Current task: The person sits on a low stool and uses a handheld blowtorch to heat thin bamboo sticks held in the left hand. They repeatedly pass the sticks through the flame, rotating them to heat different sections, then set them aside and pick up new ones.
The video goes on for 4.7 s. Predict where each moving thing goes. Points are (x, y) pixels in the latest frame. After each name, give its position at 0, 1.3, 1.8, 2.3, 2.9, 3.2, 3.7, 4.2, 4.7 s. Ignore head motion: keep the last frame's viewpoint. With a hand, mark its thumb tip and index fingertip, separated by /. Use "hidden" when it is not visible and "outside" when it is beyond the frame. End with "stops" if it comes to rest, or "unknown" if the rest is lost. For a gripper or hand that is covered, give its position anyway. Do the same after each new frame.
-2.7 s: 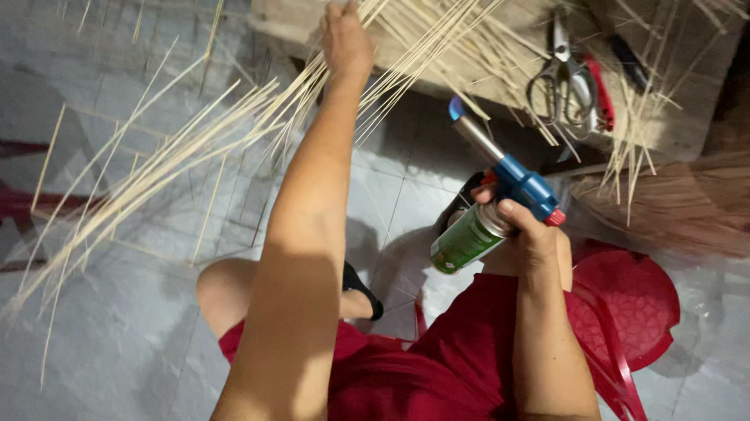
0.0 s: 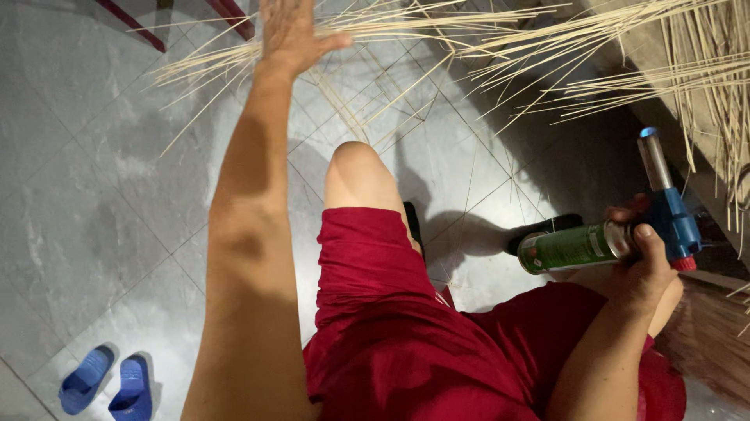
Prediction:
blue blowtorch on green gas canister: (621, 240) (622, 234) (628, 233) (618, 226) (607, 219) (613, 213) (621, 207) (609, 208) (607, 211)
bundle of thin bamboo sticks: hidden (304, 49) (477, 114) (473, 90) outside outside outside outside outside
right hand: (640, 232)/(641, 209) (641, 224)/(641, 199) (665, 230)/(658, 189) (649, 225)/(633, 182) (632, 215)/(619, 175) (636, 210)/(626, 174) (643, 202)/(632, 171) (627, 198)/(627, 175) (625, 202)/(625, 174)

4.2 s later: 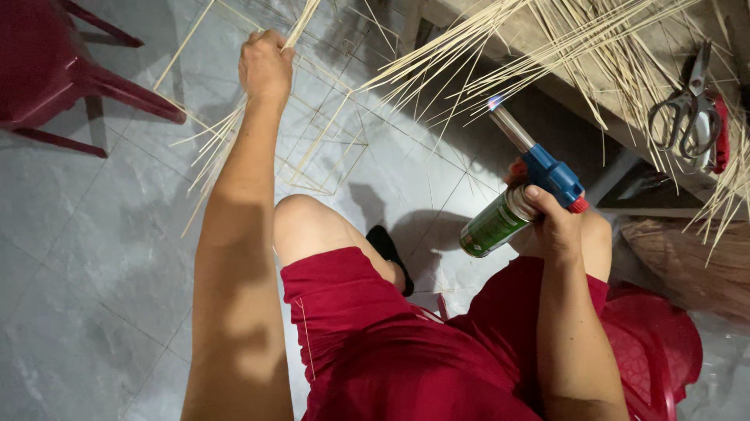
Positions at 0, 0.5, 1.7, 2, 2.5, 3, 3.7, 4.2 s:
blue blowtorch on green gas canister: (521, 201) (520, 205) (528, 202) (536, 199) (642, 105) (673, 50) (686, 45) (670, 31)
bundle of thin bamboo sticks: (272, 64) (265, 66) (276, 66) (292, 73) (372, 124) (428, 116) (437, 120) (435, 125)
left hand: (291, 51)/(282, 44) (282, 35)/(274, 37) (285, 60)/(275, 56) (298, 67)/(307, 72) (367, 154)/(378, 144) (425, 151)/(430, 136) (433, 152)/(436, 138) (432, 150)/(433, 137)
right hand: (531, 189)/(528, 166) (530, 193)/(525, 166) (537, 191)/(535, 161) (548, 187)/(548, 157) (669, 90)/(678, 76) (707, 30)/(736, 25) (707, 38)/(738, 18) (702, 66)/(723, 47)

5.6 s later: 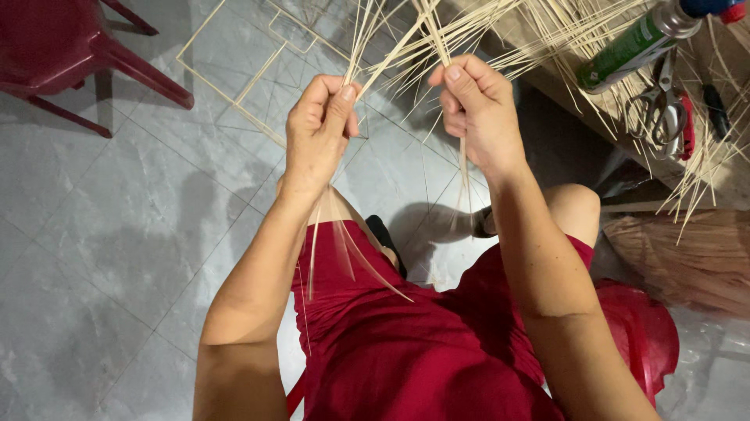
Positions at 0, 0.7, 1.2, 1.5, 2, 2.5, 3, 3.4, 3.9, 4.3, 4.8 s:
bundle of thin bamboo sticks: (448, 70) (401, 83) (400, 68) (401, 56) (448, 24) (418, 39) (376, 73) (357, 101) (471, 77) (484, 62) (478, 45)
bundle of thin bamboo sticks: (348, 88) (311, 108) (366, 105) (380, 116) (341, 171) (84, 175) (331, 79) (151, 67) (135, 84) (232, 21) (273, 17)
left hand: (348, 91)/(356, 99) (308, 115)/(317, 124) (371, 121)/(384, 127) (381, 139)/(387, 147) (314, 229)/(323, 223) (113, 185)/(136, 172) (356, 70)/(359, 73) (182, 8)/(175, 5) (157, 20)/(145, 2) outside (290, 13)/outside
right hand: (452, 69)/(438, 83) (428, 97)/(417, 111) (404, 72)/(388, 78) (402, 61)/(391, 86) (450, 0)/(439, 17) (421, 42)/(393, 44) (381, 86)/(365, 94) (414, 154)/(396, 161) (479, 111)/(461, 113) (490, 104)/(472, 106) (481, 82)/(462, 85)

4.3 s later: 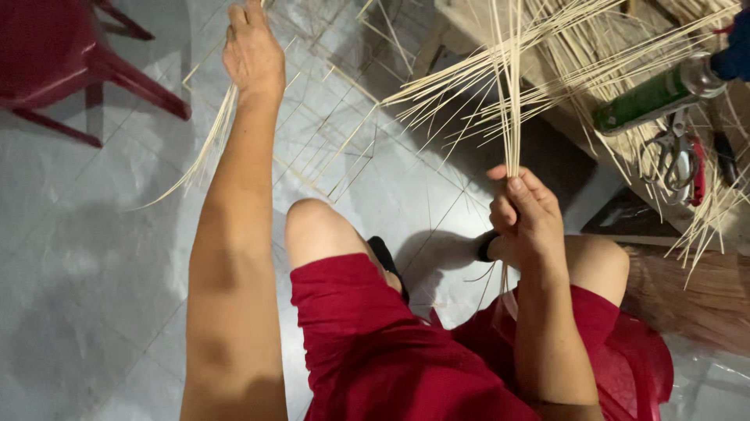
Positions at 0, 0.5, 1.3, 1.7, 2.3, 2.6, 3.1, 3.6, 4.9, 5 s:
blue blowtorch on green gas canister: (689, 77) (689, 77) (689, 77) (704, 89) (706, 87) (695, 157) (525, 251) (513, 263) stops
bundle of thin bamboo sticks: (512, 134) (507, 115) (361, 75) (147, 213) (366, 172) (379, 186) (401, 197) (412, 199) stops
bundle of thin bamboo sticks: (243, 58) (283, 53) (300, 111) stops
left hand: (262, 21)/(256, 4) (302, 43)/(291, 3) (391, 135)/(409, 119) (158, 239)/(189, 221) (333, 256)/(343, 242) (357, 241)/(361, 234) (387, 237)/(391, 227) (392, 238)/(395, 229) (387, 244)/(391, 237) (387, 243)/(391, 236)
right hand: (516, 178)/(496, 177) (508, 153)/(486, 153) (549, 156)/(552, 137) (706, 110)/outside (742, 70)/outside (726, 158)/(749, 144) (529, 260)/(540, 225) (517, 270)/(529, 238) (523, 258)/(526, 236) (522, 260)/(524, 236)

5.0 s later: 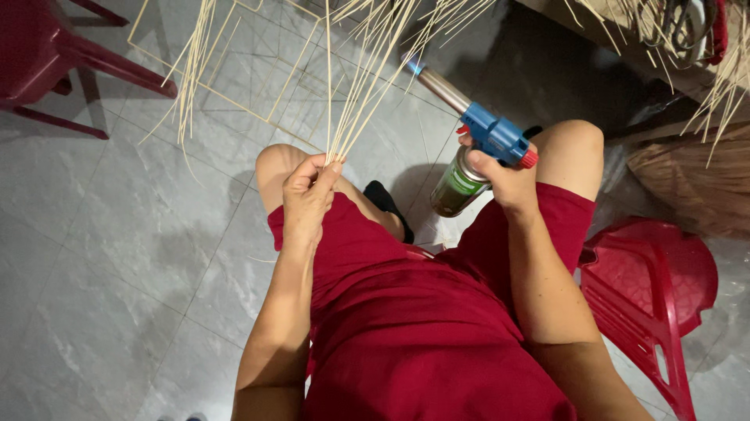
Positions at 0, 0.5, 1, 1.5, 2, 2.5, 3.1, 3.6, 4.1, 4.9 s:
blue blowtorch on green gas canister: (475, 161) (497, 148) (522, 135) (522, 135) (513, 139) (478, 165) (468, 172) (462, 181) (486, 160) (499, 144)
bundle of thin bamboo sticks: (349, 119) (352, 120) (363, 120) (366, 122) (361, 120) (353, 118) (351, 122) (361, 124) (373, 120) (381, 121)
left hand: (337, 164)/(342, 158) (338, 169)/(343, 163) (341, 174)/(345, 169) (343, 177)/(347, 171) (341, 174)/(345, 168) (337, 167)/(341, 161) (339, 167)/(345, 162) (346, 168)/(351, 162) (349, 172)/(353, 167) (350, 176)/(353, 170)
right hand: (473, 155)/(474, 131) (497, 141)/(506, 112) (531, 120)/(544, 92) (527, 119)/(542, 94) (516, 128)/(525, 103) (473, 164)/(473, 140) (464, 174)/(462, 148) (452, 187)/(449, 164) (484, 158)/(488, 128) (498, 137)/(506, 106)

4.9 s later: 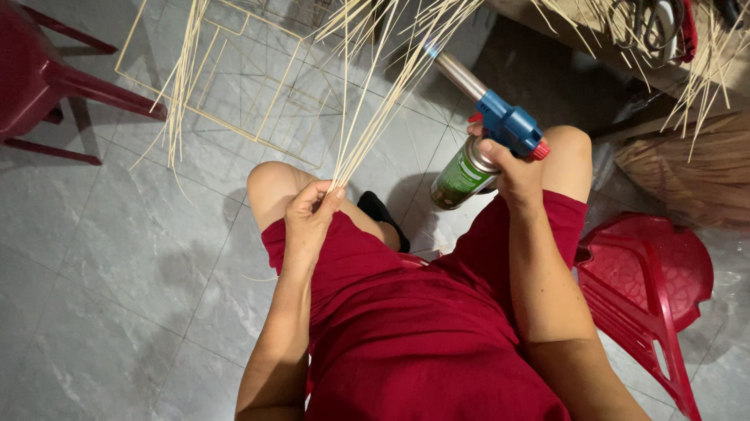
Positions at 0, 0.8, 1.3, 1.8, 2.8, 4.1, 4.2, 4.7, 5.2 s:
blue blowtorch on green gas canister: (483, 152) (498, 138) (469, 166) (471, 161) (472, 159) (485, 138) (483, 138) (468, 164) (447, 184)
bundle of thin bamboo sticks: (369, 134) (368, 139) (362, 143) (359, 147) (363, 155) (357, 183) (357, 183) (350, 171) (344, 159)
left hand: (342, 190)/(344, 184) (339, 191)/(339, 186) (339, 187)/(336, 175) (340, 187)/(336, 174) (342, 191)/(338, 178) (346, 201)/(343, 190) (346, 200)/(343, 189) (339, 191)/(337, 178) (338, 179)/(330, 166)
right hand: (483, 145)/(489, 115) (506, 122)/(512, 95) (466, 165)/(466, 139) (470, 155)/(472, 128) (469, 151)/(471, 126) (486, 126)/(494, 98) (483, 128)/(492, 100) (464, 158)/(462, 133) (440, 190)/(435, 174)

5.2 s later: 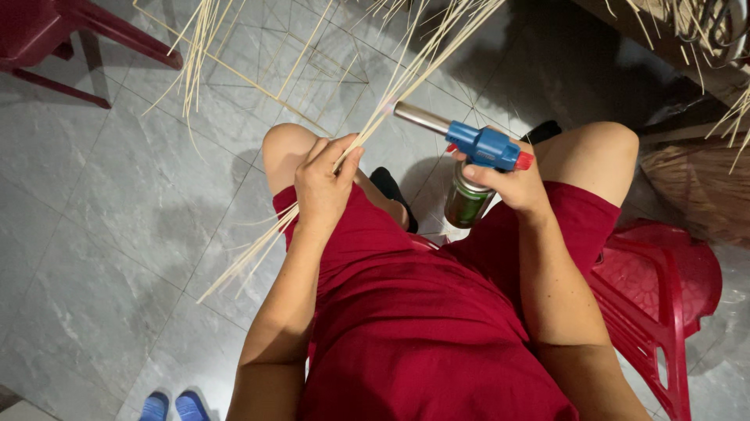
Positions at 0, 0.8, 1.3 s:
bundle of thin bamboo sticks: (369, 129) (365, 110) (362, 110)
left hand: (360, 150)/(353, 135) (354, 144)/(363, 139) (351, 144)/(360, 158)
right hand: (466, 172)/(462, 155) (471, 160)/(470, 131) (479, 154)/(478, 126)

